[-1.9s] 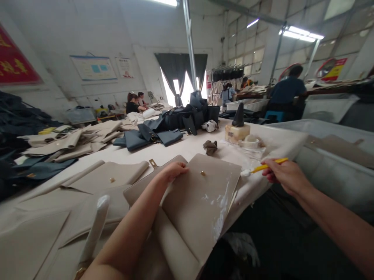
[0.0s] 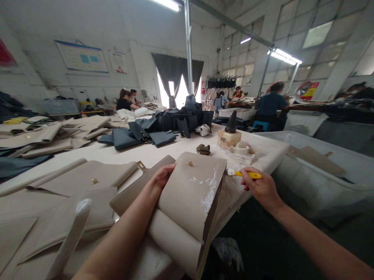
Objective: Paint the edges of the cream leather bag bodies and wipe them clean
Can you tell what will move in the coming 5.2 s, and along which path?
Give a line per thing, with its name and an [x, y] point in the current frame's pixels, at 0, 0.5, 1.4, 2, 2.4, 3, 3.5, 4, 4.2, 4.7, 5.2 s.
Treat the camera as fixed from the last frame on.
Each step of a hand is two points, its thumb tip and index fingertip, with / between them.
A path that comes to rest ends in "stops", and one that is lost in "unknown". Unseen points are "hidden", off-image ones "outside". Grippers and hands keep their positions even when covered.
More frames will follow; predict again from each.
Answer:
yellow-handled brush: [243, 174] [245, 163] [249, 165] [241, 170] [239, 168] [239, 172] [238, 167] [239, 185] [240, 186] [237, 170] [229, 178]
right hand: [242, 171]/[241, 175] [245, 157]/[244, 159] [250, 159]/[248, 163] [240, 164]/[239, 169] [237, 164]/[236, 169] [240, 167]/[237, 170] [238, 163]/[236, 166] [238, 175]/[236, 180] [237, 177]/[236, 183] [236, 167]/[236, 169] [232, 187]/[228, 189]

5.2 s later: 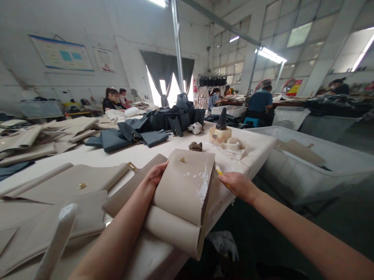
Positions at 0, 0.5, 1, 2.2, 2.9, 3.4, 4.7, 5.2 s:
cream leather bag body with gold clasp: [176, 197] [176, 194] [176, 195] [178, 195] [179, 192] [179, 192] [187, 168] [185, 163]
yellow-handled brush: [220, 173] [235, 165] [238, 164] [229, 169] [235, 209] [233, 205] [264, 137] [243, 136]
left hand: [170, 164]/[176, 162] [169, 163]/[175, 161] [169, 164]/[175, 163] [170, 164]/[176, 163] [169, 163]/[174, 159] [170, 164]/[173, 160] [168, 128]/[172, 118] [160, 157]/[160, 148]
right hand: [223, 181]/[219, 183] [234, 163]/[231, 166] [237, 161]/[236, 161] [229, 165]/[226, 167] [231, 200]/[231, 207] [229, 196]/[229, 204] [268, 134]/[265, 134] [241, 131]/[241, 134]

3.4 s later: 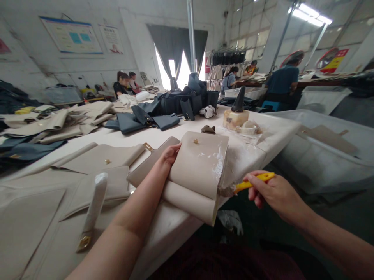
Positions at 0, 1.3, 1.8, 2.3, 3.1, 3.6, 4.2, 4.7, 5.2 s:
cream leather bag body with gold clasp: [192, 172] [200, 149] [198, 144] [200, 158] [195, 163] [195, 164] [195, 167] stops
yellow-handled brush: [248, 184] [288, 119] [261, 119] [268, 117] [254, 153] [242, 149] [251, 175] [253, 178] [260, 169]
left hand: [182, 146]/[186, 142] [182, 108]/[186, 97] [174, 138]/[174, 128] [177, 146]/[178, 140] [173, 154]/[178, 146] [173, 157]/[180, 148] [173, 160]/[178, 154] stops
right hand: [244, 175]/[243, 183] [294, 115]/[289, 116] [260, 114]/[260, 117] [268, 112]/[266, 116] [256, 146]/[252, 151] [243, 143]/[241, 146] [251, 165]/[249, 171] [253, 166]/[251, 174] [260, 162]/[256, 171]

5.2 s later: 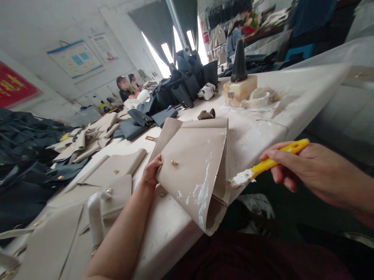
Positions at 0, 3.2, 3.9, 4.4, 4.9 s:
yellow-handled brush: [266, 164] hidden hidden [271, 95] [271, 95]
dark olive wiping rag: [207, 114] [207, 114] [205, 106] [216, 146] [206, 164]
left hand: [164, 165]/[166, 157] [161, 164]/[166, 158] [167, 166]/[171, 161] [171, 167]/[172, 166] [173, 168]/[175, 166]

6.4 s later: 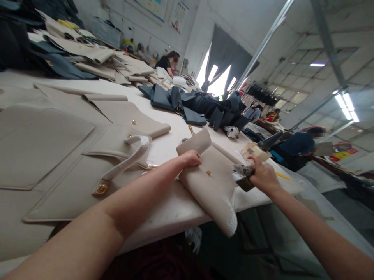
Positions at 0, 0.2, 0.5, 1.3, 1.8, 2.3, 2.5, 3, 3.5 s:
cream leather bag body with gold clasp: [210, 178] [211, 177] [211, 181] [210, 177] [213, 178] [221, 182] [221, 175] [225, 165] [219, 163]
dark olive wiping rag: [244, 176] [252, 160] [237, 174] [248, 185] [267, 207] [308, 260] [253, 252] [369, 274] [331, 211]
left hand: [198, 167]/[202, 166] [198, 166]/[202, 166] [197, 167]/[202, 166] [198, 166]/[201, 166] [200, 164]/[199, 154] [201, 211]/[213, 204] [200, 210]/[210, 205] [209, 178]/[212, 175] [206, 156]/[208, 155]
right hand: [252, 174]/[246, 159] [256, 163]/[257, 148] [248, 173]/[241, 162] [250, 186]/[247, 165] [263, 204]/[260, 182] [268, 233]/[275, 208] [242, 230]/[234, 201] [322, 243]/[329, 229] [272, 188]/[292, 178]

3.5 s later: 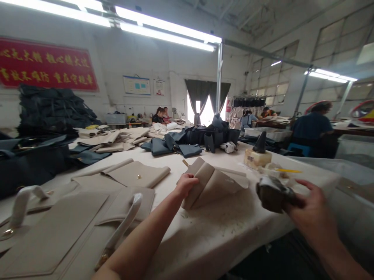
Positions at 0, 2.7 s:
dark olive wiping rag: [275, 194] [262, 181]
right hand: [266, 190]/[279, 173] [267, 182]/[267, 180]

